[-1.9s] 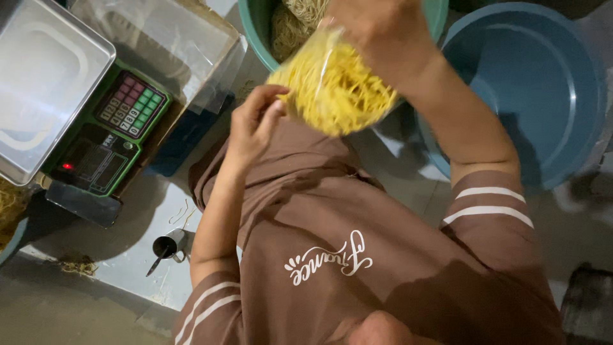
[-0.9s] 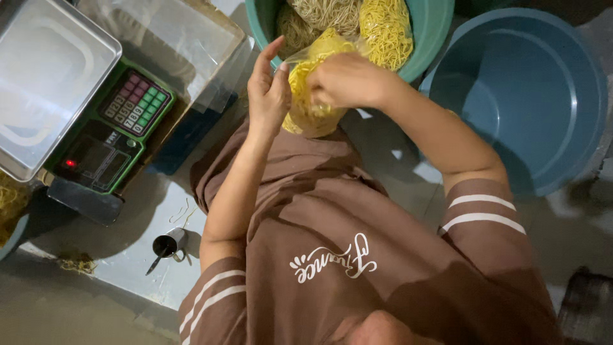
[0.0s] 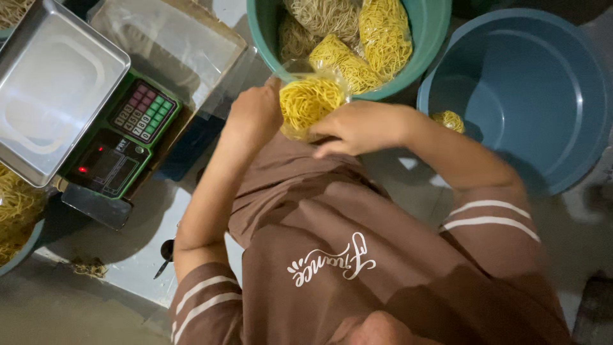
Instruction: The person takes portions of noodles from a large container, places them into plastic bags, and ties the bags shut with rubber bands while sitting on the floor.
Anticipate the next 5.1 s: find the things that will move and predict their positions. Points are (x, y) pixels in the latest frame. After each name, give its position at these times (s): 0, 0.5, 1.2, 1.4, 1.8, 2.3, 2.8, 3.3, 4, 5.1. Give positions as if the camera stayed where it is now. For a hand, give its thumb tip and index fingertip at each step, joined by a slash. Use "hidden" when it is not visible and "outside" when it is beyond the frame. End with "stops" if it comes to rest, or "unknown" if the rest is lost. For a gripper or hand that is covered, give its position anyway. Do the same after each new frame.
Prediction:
clear bag of yellow noodles: (310, 103) (321, 99) (301, 106) (310, 110) (310, 105) (316, 129) (310, 115) (312, 118) (300, 121) (320, 121)
left hand: (273, 104)/(277, 90) (262, 98)/(272, 86) (314, 108)/(312, 111) (324, 110)/(313, 113) (276, 111)/(275, 114) (298, 128)/(291, 133) (290, 121)/(293, 121) (311, 121)/(293, 95) (300, 95)/(296, 111) (310, 119)/(310, 94)
right hand: (313, 157)/(317, 143) (361, 100)/(364, 99) (337, 88)/(340, 99) (339, 103)/(343, 99) (327, 98)/(323, 100) (284, 119)/(289, 118) (317, 123)/(329, 130) (350, 108)/(353, 114) (304, 119)/(314, 91) (320, 112)/(330, 122)

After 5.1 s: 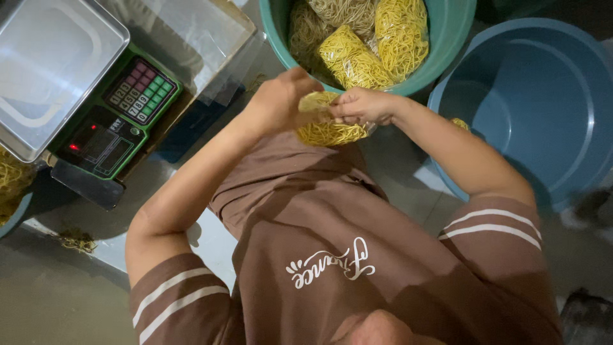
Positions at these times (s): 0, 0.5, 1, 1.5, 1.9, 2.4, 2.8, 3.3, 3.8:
clear bag of yellow noodles: (329, 121) (325, 118) (324, 116) (329, 111) (323, 111) (314, 114) (317, 113) (313, 116) (316, 110)
left hand: (320, 118)/(322, 91) (323, 114)/(319, 114) (308, 78)/(304, 61) (324, 110)/(318, 110) (322, 110)/(321, 108) (296, 112)/(296, 101) (313, 112)/(301, 93) (339, 116)/(339, 115) (341, 113)/(341, 108)
right hand: (330, 110)/(339, 122) (335, 131)/(334, 111) (331, 113)/(337, 117) (340, 101)/(333, 95) (323, 104)/(324, 100) (326, 101)/(327, 105) (328, 100)/(329, 104) (337, 100)/(336, 94) (335, 77)/(329, 93)

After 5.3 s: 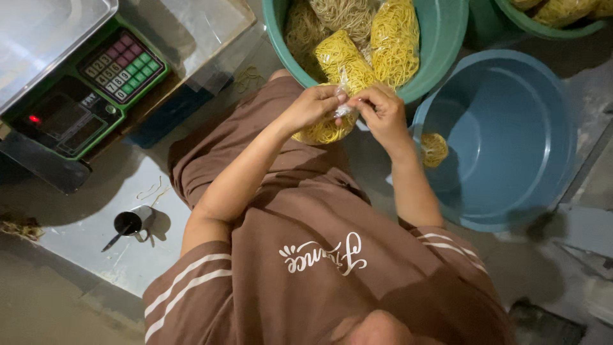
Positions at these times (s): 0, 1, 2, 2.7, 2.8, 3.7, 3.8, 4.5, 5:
clear bag of yellow noodles: (328, 122) (328, 127) (324, 124) (320, 109) (321, 112) (341, 145) (338, 155) (317, 133) (317, 128)
left hand: (344, 99)/(350, 103) (335, 107)/(333, 112) (343, 101)/(328, 96) (319, 88)/(307, 90) (316, 95)/(307, 95) (352, 136)/(334, 153) (342, 143)/(330, 161) (333, 112)/(333, 107) (318, 118)/(317, 110)
right hand: (349, 101)/(350, 100) (327, 94)/(326, 96) (324, 116)/(338, 116) (327, 126)/(338, 136) (327, 132)/(340, 143) (354, 128)/(359, 148) (348, 137)/(354, 157) (331, 127)/(334, 140) (329, 122)/(332, 139)

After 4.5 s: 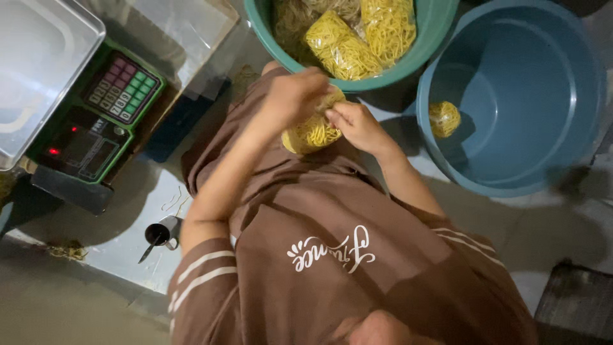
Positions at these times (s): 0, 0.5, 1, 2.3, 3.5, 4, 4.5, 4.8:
clear bag of yellow noodles: (314, 123) (311, 118) (316, 123) (323, 116) (329, 117) (325, 112) (330, 122) (323, 120)
left hand: (326, 98)/(325, 93) (311, 108)/(309, 100) (308, 96)/(316, 100) (331, 92)/(327, 95) (329, 107)/(327, 109) (333, 108)/(335, 106) (340, 99)/(330, 102) (337, 96)/(334, 99)
right hand: (327, 115)/(333, 127) (324, 110)/(330, 126) (345, 102)/(352, 114) (324, 97)/(330, 91) (333, 117)/(332, 102) (352, 110)/(338, 99) (340, 116)/(340, 112) (327, 109)/(342, 106)

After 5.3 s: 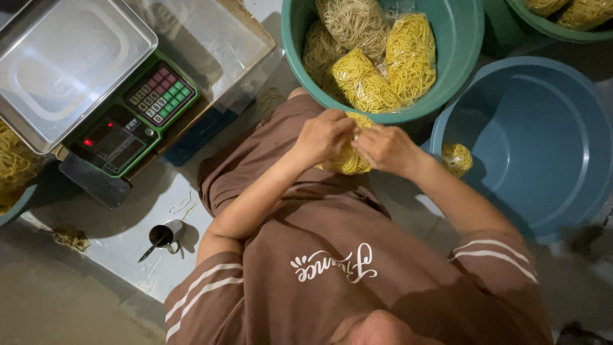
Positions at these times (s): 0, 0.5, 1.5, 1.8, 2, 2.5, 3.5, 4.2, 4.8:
clear bag of yellow noodles: (348, 146) (347, 137) (514, 111) (460, 124) (464, 135) stops
clear bag of yellow noodles: (410, 58) (410, 58) (410, 58) (410, 58) (410, 58) (410, 58) (415, 53) (428, 89) (342, 153)
left hand: (354, 134)/(347, 134) (348, 124)/(346, 123) (402, 270)/(412, 268) (413, 255)/(424, 252) (410, 246)/(428, 242) (321, 198)/(327, 188) (253, 208)/(255, 205) (280, 163)/(285, 155) (315, 167)/(304, 117)
right hand: (355, 146)/(365, 147) (332, 165)/(361, 101) (496, 118)/(544, 106) (454, 139)/(472, 115) (475, 114)/(487, 102) (390, 112)/(415, 88) (413, 85)/(416, 84) (523, 25)/(504, 69) (374, 140)/(378, 161)

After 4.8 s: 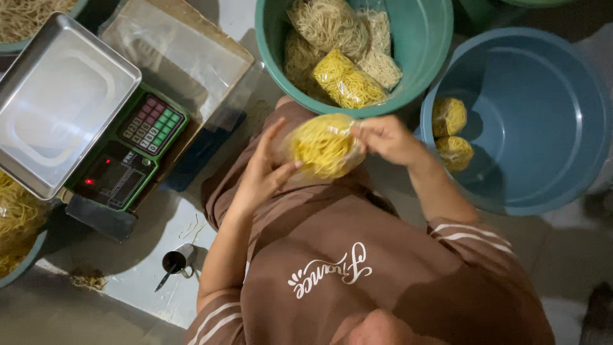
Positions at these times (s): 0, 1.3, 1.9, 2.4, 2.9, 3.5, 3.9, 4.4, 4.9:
clear bag of yellow noodles: (324, 148) (300, 148) (318, 131) (329, 134) (303, 132) (306, 134) (310, 135) (321, 143) (314, 145)
left hand: (300, 165)/(282, 119) (295, 119)/(299, 88) (294, 119)/(317, 110) (290, 139)/(292, 111) (307, 152)/(302, 146) (307, 147)/(306, 146) (284, 147)/(284, 149) (317, 146)/(297, 121) (314, 129)/(312, 142)
right hand: (352, 129)/(360, 150) (280, 142)/(289, 146) (357, 145)/(349, 144) (353, 156)/(352, 154) (326, 164)/(337, 156) (326, 149)/(337, 146) (347, 146)/(350, 139) (354, 135)/(365, 136) (322, 145)/(321, 113)

